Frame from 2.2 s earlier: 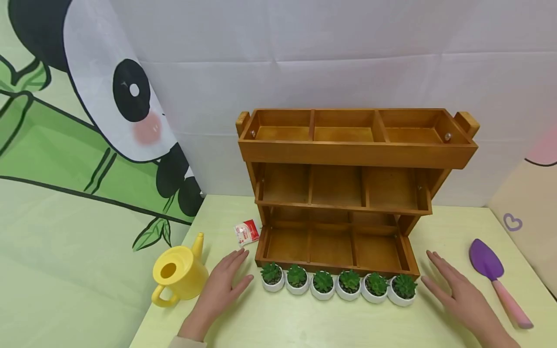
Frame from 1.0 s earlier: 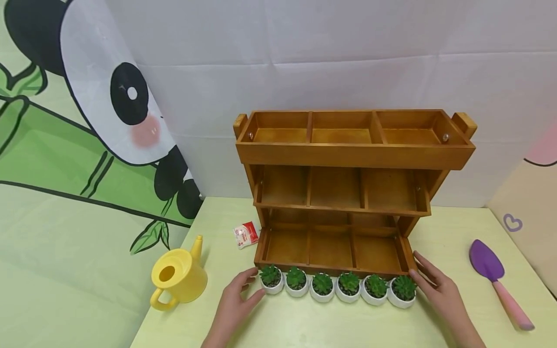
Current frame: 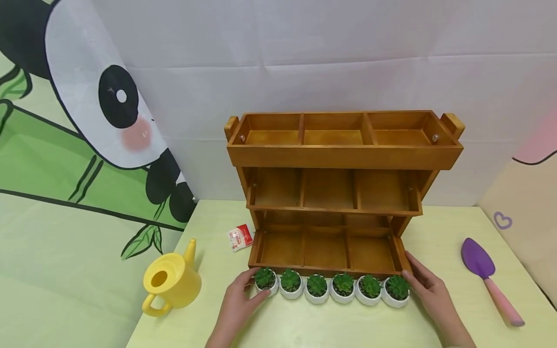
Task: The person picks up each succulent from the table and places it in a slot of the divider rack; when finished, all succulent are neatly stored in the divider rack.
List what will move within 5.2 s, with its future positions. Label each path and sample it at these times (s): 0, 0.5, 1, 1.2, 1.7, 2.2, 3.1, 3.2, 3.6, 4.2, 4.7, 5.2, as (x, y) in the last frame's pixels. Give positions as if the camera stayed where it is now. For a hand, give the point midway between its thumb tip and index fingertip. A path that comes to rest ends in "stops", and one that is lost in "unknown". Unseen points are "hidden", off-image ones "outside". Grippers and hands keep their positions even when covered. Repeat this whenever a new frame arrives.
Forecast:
succulent in white pot: (265, 280) (265, 280) (266, 280) (266, 281) (267, 280) (267, 280) (265, 281) (265, 281) (263, 277) (263, 264) (269, 252) (276, 245)
left hand: (258, 278) (259, 278) (260, 279) (261, 279) (260, 280) (260, 279) (260, 279) (260, 279) (258, 275) (258, 263) (263, 251) (270, 245)

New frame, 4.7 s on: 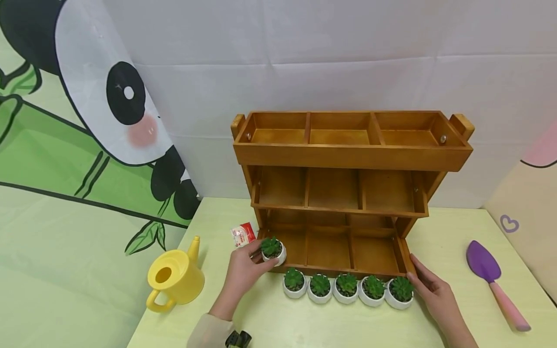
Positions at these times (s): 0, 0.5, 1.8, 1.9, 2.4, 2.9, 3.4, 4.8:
succulent in white pot: (272, 250) (280, 244) (288, 241) stops
left hand: (267, 250) (274, 244) (281, 240) (281, 240) (280, 240) (280, 240) (277, 240) (273, 267)

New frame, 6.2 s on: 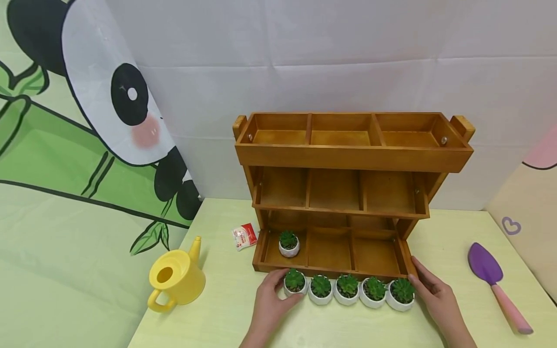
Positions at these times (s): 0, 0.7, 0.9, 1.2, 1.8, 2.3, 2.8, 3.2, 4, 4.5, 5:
succulent in white pot: (295, 283) (295, 282) (295, 283) (295, 282) (294, 284) (292, 284) (293, 279) (297, 271) (312, 249) (320, 246) (326, 247)
left hand: (289, 280) (290, 280) (290, 280) (290, 280) (288, 280) (287, 280) (289, 277) (291, 268) (307, 247) (313, 244) (320, 246)

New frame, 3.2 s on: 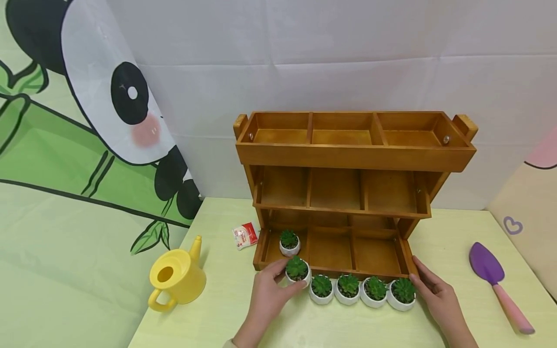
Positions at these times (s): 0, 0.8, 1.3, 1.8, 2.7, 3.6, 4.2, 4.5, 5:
succulent in white pot: (298, 271) (313, 249) (321, 246) (327, 247) (334, 246) stops
left hand: (292, 268) (308, 247) (314, 244) (321, 245) (326, 246) (327, 246) (326, 244) (324, 245) (321, 249)

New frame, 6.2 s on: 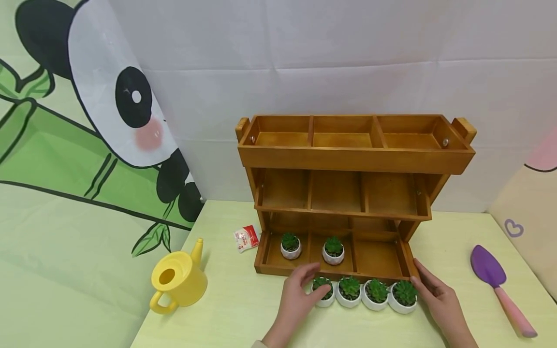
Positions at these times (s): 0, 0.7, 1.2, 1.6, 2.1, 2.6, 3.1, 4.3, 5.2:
succulent in white pot: (323, 291) (323, 291) (322, 291) (323, 291) (322, 291) (322, 291) (322, 290) (327, 277) (345, 255)
left hand: (316, 273) (316, 283) (318, 286) (318, 287) (318, 288) (318, 287) (318, 286) (321, 273) (340, 251)

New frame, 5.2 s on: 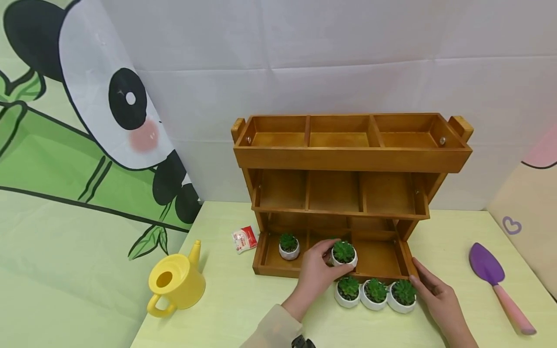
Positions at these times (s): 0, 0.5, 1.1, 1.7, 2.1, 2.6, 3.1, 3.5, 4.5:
succulent in white pot: (344, 255) (357, 250) (371, 248) (380, 249) (384, 251) (386, 253) (381, 253) stops
left hand: (339, 251) (353, 249) (365, 246) (374, 247) (377, 252) (378, 256) (374, 255) (373, 252) (367, 254)

